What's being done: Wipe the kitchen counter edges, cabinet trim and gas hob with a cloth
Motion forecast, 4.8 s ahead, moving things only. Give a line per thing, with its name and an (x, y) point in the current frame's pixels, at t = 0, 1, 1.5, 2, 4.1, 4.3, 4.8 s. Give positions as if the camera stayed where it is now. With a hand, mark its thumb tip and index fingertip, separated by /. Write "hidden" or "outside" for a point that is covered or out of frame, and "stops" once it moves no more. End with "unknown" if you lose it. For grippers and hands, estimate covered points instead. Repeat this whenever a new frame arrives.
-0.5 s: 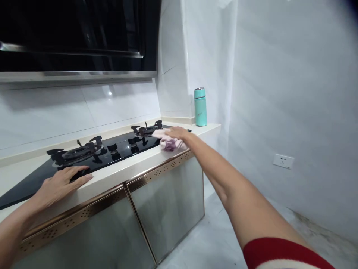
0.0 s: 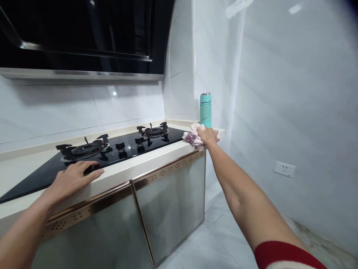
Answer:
pink cloth with purple border: (196, 137) (162, 161) (156, 173) (151, 183) hidden (166, 189) (138, 264)
right hand: (200, 128)/(201, 132) (159, 157)/(162, 150) unknown

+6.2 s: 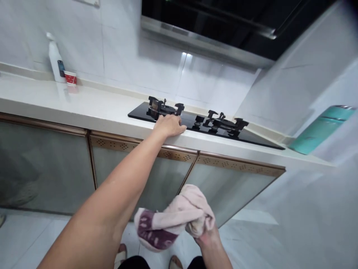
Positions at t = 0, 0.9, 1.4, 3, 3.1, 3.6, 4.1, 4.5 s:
pink cloth with purple border: (176, 217) (215, 147) (201, 143) (246, 151) (268, 152) (227, 145) (188, 141) (188, 140)
left hand: (185, 128)/(181, 126) (184, 127)/(179, 124) (183, 126)/(178, 124) (182, 123)/(179, 126) (183, 123)/(179, 126) (189, 119)/(182, 121) (189, 121)/(184, 114) (187, 123)/(189, 118)
right hand: (196, 203)/(187, 201) (210, 130)/(215, 123) (197, 127)/(198, 121) (256, 140)/(259, 136) (272, 139)/(271, 137) (227, 130)/(231, 135) (207, 112)/(194, 117) (221, 126)/(213, 131)

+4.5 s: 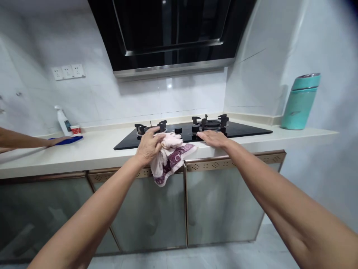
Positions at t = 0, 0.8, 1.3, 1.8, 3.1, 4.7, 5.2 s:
pink cloth with purple border: (169, 156) (174, 155) (108, 165) (157, 161) (94, 169) (112, 166) (116, 167)
left hand: (162, 142)/(164, 136) (186, 160)/(182, 140) (119, 151)/(112, 145) (181, 158)/(173, 145) (99, 153)/(94, 151) (116, 152)/(115, 146) (122, 154)/(118, 149)

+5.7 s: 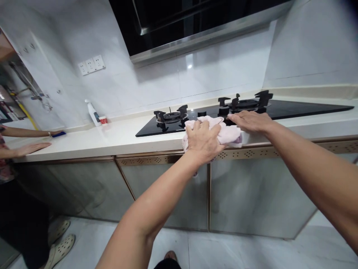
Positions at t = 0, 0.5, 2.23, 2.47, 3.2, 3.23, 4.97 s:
pink cloth with purple border: (215, 136) (194, 133) (111, 151) (114, 151) (214, 132) (214, 132) (217, 187)
left hand: (225, 143)/(216, 129) (200, 118)/(202, 107) (120, 133)/(114, 134) (124, 137)/(121, 137) (243, 139)/(229, 129) (243, 140)/(230, 128) (188, 165)/(184, 149)

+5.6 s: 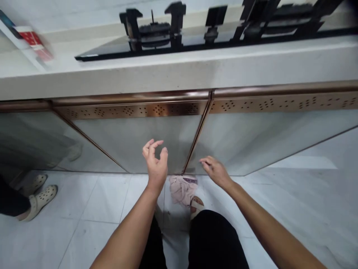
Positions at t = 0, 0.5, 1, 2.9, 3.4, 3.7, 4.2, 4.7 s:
pink cloth with purple border: (183, 189) (185, 191) (186, 193) (185, 254) (169, 213) (168, 207) (162, 196) (164, 199)
left hand: (164, 149)/(163, 144) (171, 151)/(173, 148) (182, 158)/(184, 153) unknown

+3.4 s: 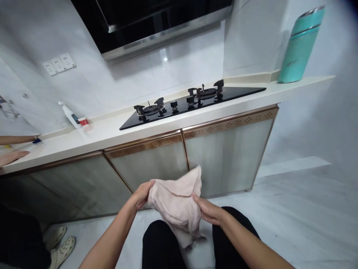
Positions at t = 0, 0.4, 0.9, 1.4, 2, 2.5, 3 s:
pink cloth with purple border: (177, 204) (177, 204) (172, 200) (176, 207) (163, 194) (168, 217) (175, 176)
left hand: (158, 181)/(159, 184) (152, 195)/(149, 192) (144, 188)/(140, 187) (147, 207)/(147, 199) (134, 185)/(127, 190) (149, 212)/(152, 212) (144, 180)/(145, 181)
right hand: (191, 191)/(181, 198) (193, 178)/(188, 180) (193, 180)/(190, 182) (194, 189)/(196, 191) (186, 168)/(191, 171) (176, 196)/(177, 203) (197, 160)/(198, 168)

